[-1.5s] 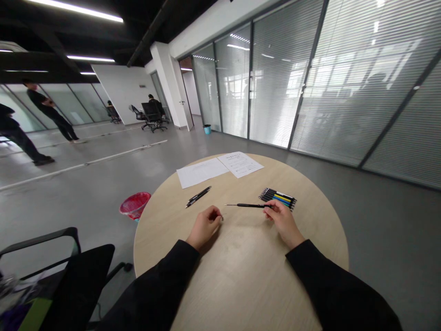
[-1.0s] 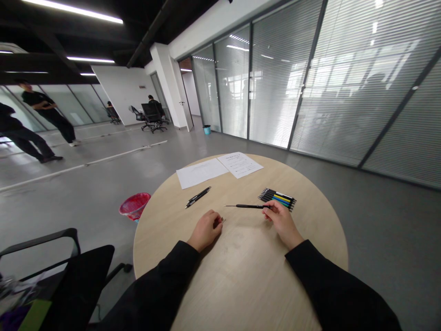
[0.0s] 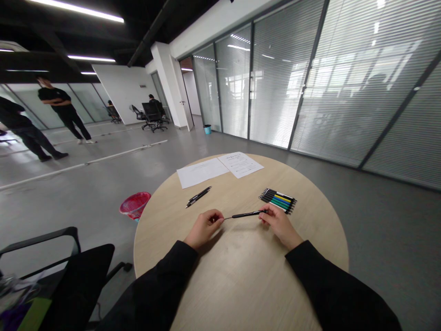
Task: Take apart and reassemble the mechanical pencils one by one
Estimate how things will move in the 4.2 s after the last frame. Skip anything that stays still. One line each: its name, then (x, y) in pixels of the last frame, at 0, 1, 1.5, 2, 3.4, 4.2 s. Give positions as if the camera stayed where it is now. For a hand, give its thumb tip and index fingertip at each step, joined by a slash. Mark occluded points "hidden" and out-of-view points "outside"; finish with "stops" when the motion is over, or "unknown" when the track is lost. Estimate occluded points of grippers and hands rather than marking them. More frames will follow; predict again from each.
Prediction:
left hand: (224, 219)/(223, 222) (219, 228)/(220, 229) (219, 228)/(220, 228) (219, 227)/(220, 227) (223, 236)/(220, 212) (217, 228)/(218, 229)
right hand: (260, 215)/(260, 213) (257, 215)/(258, 216) (255, 219)/(249, 214) (254, 220)/(249, 215) (253, 237)/(257, 211) (253, 221)/(250, 211)

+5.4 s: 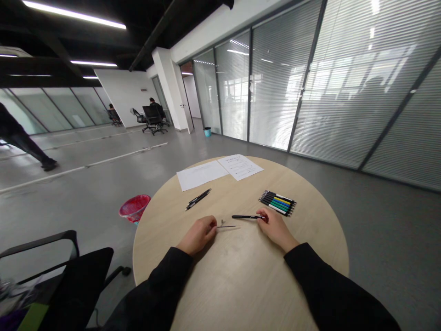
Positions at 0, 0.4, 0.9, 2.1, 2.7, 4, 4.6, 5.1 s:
thin inner lead tube: (226, 226) (220, 214) (216, 211) (221, 215) hidden hidden hidden hidden
left hand: (215, 228)/(216, 231) (211, 217)/(212, 217) (206, 209)/(207, 209) (212, 214)/(213, 213) (223, 220)/(223, 218) (220, 224)/(220, 226) (220, 221)/(222, 225) (222, 207)/(221, 209)
right hand: (260, 219)/(257, 215) (261, 219)/(256, 219) (258, 220)/(254, 220) (257, 221)/(252, 220) (254, 224)/(249, 223) (257, 219)/(253, 218) stops

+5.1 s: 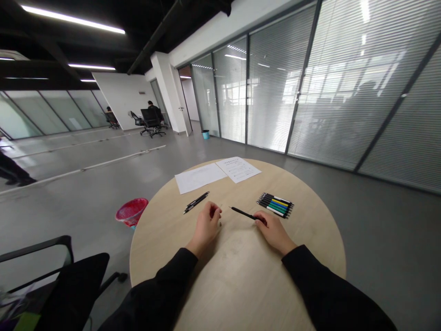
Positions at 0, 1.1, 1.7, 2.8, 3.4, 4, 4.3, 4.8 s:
left hand: (220, 210)/(219, 212) (223, 213)/(221, 213) (222, 213)/(220, 212) (224, 215)/(223, 214) (224, 217)/(224, 216) (226, 217)/(227, 218) (228, 218)/(228, 217) (218, 216)/(219, 216)

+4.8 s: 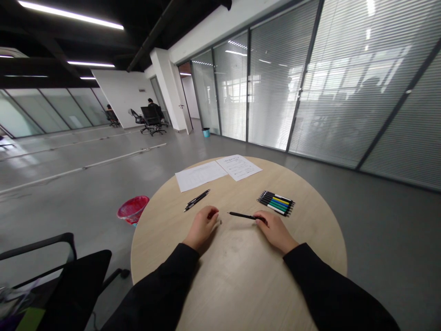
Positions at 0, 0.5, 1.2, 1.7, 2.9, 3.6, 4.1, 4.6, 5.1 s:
small silver pencil tip cone: (220, 222) (222, 222) (222, 215) (225, 215) (225, 217) (225, 217) (226, 216) (244, 249) (244, 249)
left hand: (218, 214)/(219, 214) (222, 224)/(223, 223) (223, 216)/(223, 216) (224, 217)/(224, 217) (226, 216)/(224, 216) (226, 217)/(224, 219) (228, 220)/(224, 214) (212, 211)/(214, 213) (248, 249)/(249, 244)

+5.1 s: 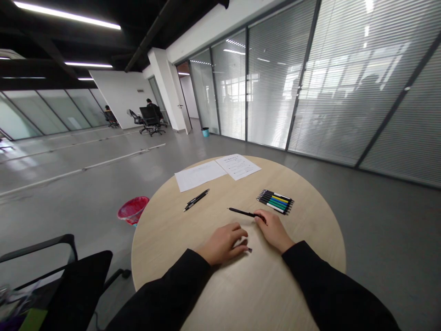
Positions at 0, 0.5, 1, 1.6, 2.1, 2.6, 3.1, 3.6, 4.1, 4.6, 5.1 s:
small silver pencil tip cone: (249, 250) (246, 238) (233, 226) (220, 214) (223, 214) stops
left hand: (248, 248)/(249, 243) (246, 241)/(249, 242) (223, 215)/(219, 215) (221, 208)/(218, 216) (224, 212)/(223, 214) (225, 214)/(223, 213) (226, 216)/(223, 216) (226, 217)/(223, 217) unknown

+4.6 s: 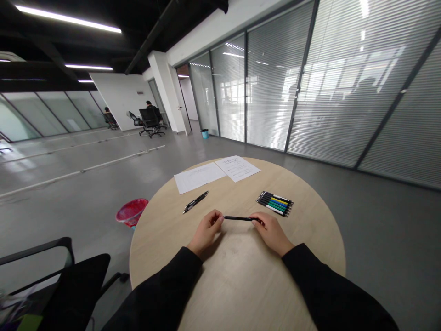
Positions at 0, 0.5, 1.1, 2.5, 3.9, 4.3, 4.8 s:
left hand: (225, 218)/(222, 222) (224, 218)/(221, 225) (225, 217)/(221, 228) (224, 218)/(223, 224) (227, 220)/(223, 234) (227, 219)/(223, 231) (224, 214)/(224, 218)

